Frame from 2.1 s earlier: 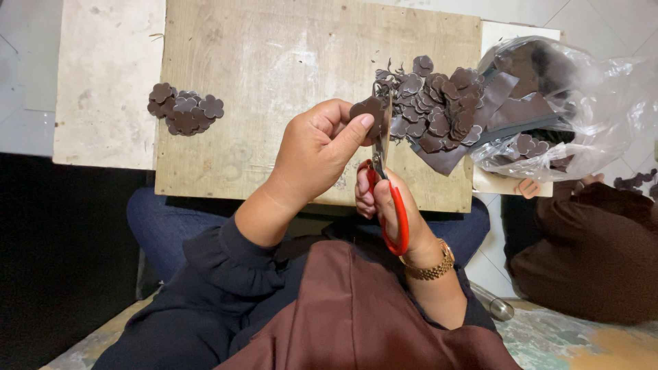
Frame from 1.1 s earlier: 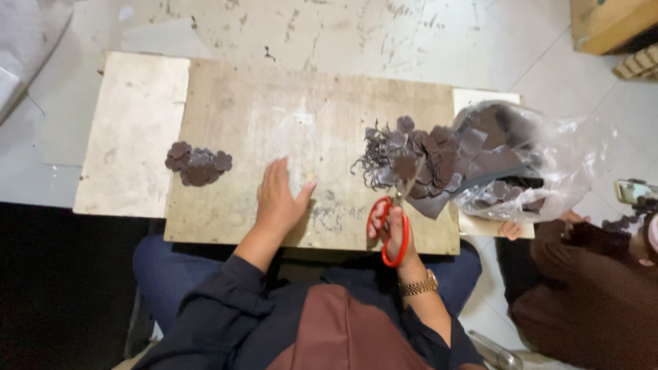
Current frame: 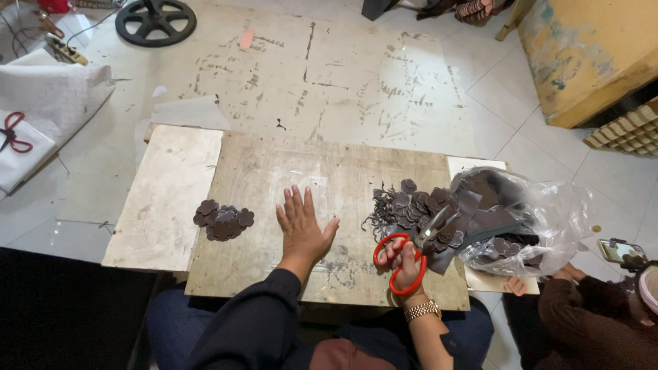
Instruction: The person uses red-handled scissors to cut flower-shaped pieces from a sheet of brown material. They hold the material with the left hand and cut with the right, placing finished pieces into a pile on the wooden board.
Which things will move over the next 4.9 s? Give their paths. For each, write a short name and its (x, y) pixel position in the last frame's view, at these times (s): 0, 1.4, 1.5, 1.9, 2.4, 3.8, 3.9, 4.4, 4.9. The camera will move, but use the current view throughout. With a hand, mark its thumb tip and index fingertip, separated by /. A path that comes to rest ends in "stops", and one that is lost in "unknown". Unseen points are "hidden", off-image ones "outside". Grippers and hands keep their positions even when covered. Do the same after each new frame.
red-handled scissors: (417, 245) (418, 241) (418, 241) (418, 240) (419, 240) (399, 232) (402, 225) (392, 237) (397, 244)
brown leather flower piece: (435, 223) (435, 223) (435, 223) (436, 223) (436, 222) (415, 204) (415, 193) (386, 190) (390, 198)
left hand: (338, 219)/(303, 187) (334, 215)/(315, 186) (335, 213)/(314, 184) (346, 211)/(315, 177) (348, 211)/(317, 175) (361, 195)/(357, 186) (359, 176)/(376, 179) (395, 205)/(390, 187) (385, 204)/(376, 207)
right hand: (412, 234)/(393, 240) (402, 232)/(391, 241) (402, 232)/(392, 240) (402, 233)/(394, 241) (401, 232)/(391, 242) (381, 229)/(374, 242) (385, 224)/(377, 236) (367, 245)/(371, 247) (398, 265)/(369, 242)

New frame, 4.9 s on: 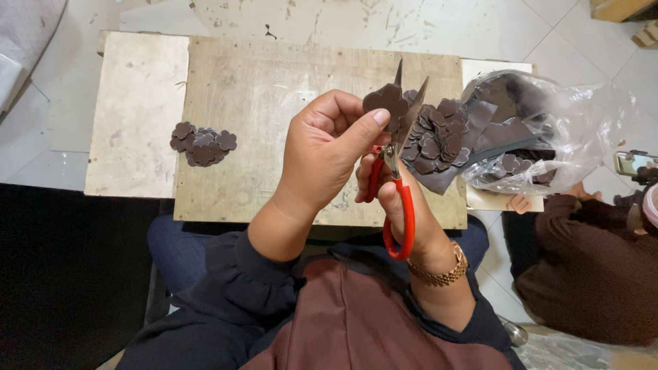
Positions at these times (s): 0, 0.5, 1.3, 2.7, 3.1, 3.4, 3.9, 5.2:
red-handled scissors: (393, 164) (395, 170) (390, 169) (383, 173) stops
brown leather flower piece: (386, 107) (385, 116) (379, 118) (374, 124) (372, 122) (375, 127) (371, 124) (364, 128)
left hand: (379, 115)/(368, 121) (379, 126)/(369, 133) (374, 128)/(366, 131) (367, 135)/(360, 137) (368, 132)/(359, 132) (369, 138)/(363, 138) (367, 134)/(361, 126) (364, 133)/(358, 129)
right hand: (392, 189)/(361, 163) (397, 197)/(362, 172) (403, 201)/(358, 183) (391, 198)/(355, 178) (389, 191)/(356, 181) (393, 196)/(358, 193) (391, 193)/(350, 179) (390, 196)/(350, 182)

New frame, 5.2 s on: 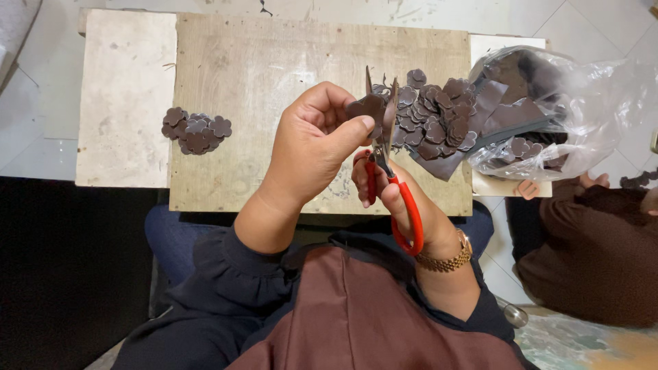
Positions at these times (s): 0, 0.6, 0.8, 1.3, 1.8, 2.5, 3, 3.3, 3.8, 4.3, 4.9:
brown leather flower piece: (367, 114) (370, 117) (369, 118) (372, 121) (369, 118) (368, 121) (372, 123) (370, 122) (375, 127) (374, 126) (368, 127)
left hand: (367, 120)/(360, 115) (368, 123)/(360, 120) (368, 125)/(360, 122) (372, 129)/(368, 125) (371, 127)/(367, 122) (372, 126)/(370, 121) (371, 128)/(369, 123) (371, 127)/(367, 123) (374, 130)/(374, 128) (374, 126)/(374, 126) (366, 125)/(366, 124)
right hand: (395, 189)/(352, 172) (403, 201)/(353, 167) (394, 201)/(354, 169) (397, 192)/(358, 177) (395, 192)/(357, 174) (394, 189)/(358, 171) (405, 199)/(354, 175) (396, 190)/(360, 175) (395, 186)/(360, 177) (391, 175)/(360, 175) (387, 174)/(364, 182)

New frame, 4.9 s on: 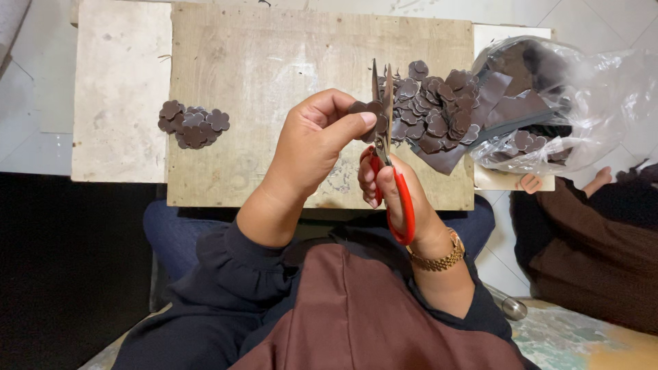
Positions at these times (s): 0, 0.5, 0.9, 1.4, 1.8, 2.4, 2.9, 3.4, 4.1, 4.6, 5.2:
brown leather flower piece: (369, 119) (365, 117) (361, 113) (359, 110) (359, 111) (353, 111) (347, 108) (346, 106) (353, 109) stops
left hand: (367, 117)/(367, 117) (364, 115)/(363, 116) (361, 109)/(360, 114) (359, 105)/(363, 108) (360, 108)/(364, 112) (356, 106)/(362, 110) (353, 105)/(357, 109) (353, 103)/(356, 104) (360, 109)/(361, 116) (357, 109)/(359, 105) (360, 112)/(359, 103)
right hand: (389, 168)/(365, 177) (387, 167)/(366, 179) (383, 168)/(369, 182) (385, 163)/(370, 181) (384, 164)/(366, 180) (380, 169)/(367, 186) (374, 170)/(368, 189) (372, 171)/(364, 189) (379, 166)/(369, 184) stops

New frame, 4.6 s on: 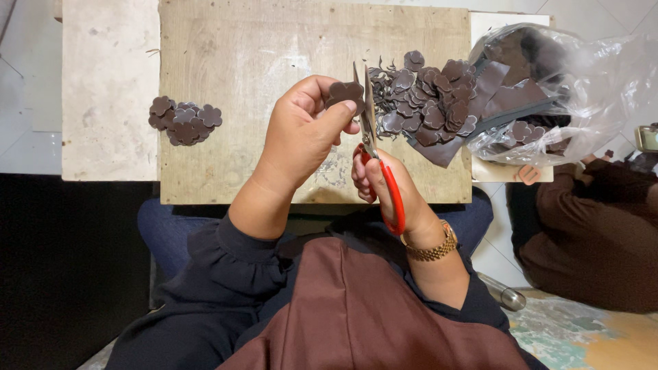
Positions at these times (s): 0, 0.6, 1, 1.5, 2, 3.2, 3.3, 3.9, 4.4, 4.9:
brown leather flower piece: (345, 99) (347, 100) (349, 99) (350, 95) (352, 94) (346, 105) (346, 104) (349, 105) (351, 109) (355, 113)
left hand: (350, 103)/(352, 99) (353, 105)/(352, 96) (353, 105)/(351, 97) (355, 102)/(355, 92) (352, 101)/(351, 91) (348, 115)/(334, 90) (349, 115)/(333, 90) (336, 102)/(333, 89) (352, 117)/(345, 108) (359, 120)/(352, 116)
right hand: (373, 161)/(363, 178) (370, 160)/(359, 176) (369, 159)/(356, 175) (368, 160)/(355, 176) (367, 160)/(354, 173) (369, 170)/(353, 178) (369, 172)/(356, 179) (369, 169)/(355, 179) (368, 177)/(347, 177) (375, 181)/(343, 165)

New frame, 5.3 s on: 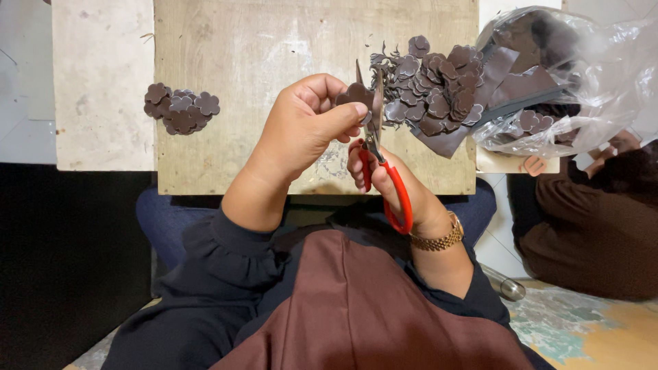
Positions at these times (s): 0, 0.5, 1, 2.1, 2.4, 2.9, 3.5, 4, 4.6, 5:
brown leather flower piece: (356, 102) (361, 104) (362, 105) (360, 114) (359, 114) (362, 111) (353, 111) (347, 107) (346, 103) (341, 107)
left hand: (360, 107)/(357, 103) (364, 108)/(361, 105) (366, 102)/(365, 98) (364, 110)/(363, 104) (362, 107)/(361, 104) (364, 103)/(363, 100) (355, 101)/(356, 98) (351, 98)/(351, 98) (353, 97)/(351, 96) (352, 105)/(348, 103)
right hand: (382, 171)/(353, 169) (382, 169)/(349, 169) (383, 168)/(347, 160) (383, 169)/(347, 165) (382, 162)/(351, 170) (374, 156)/(350, 159) stops

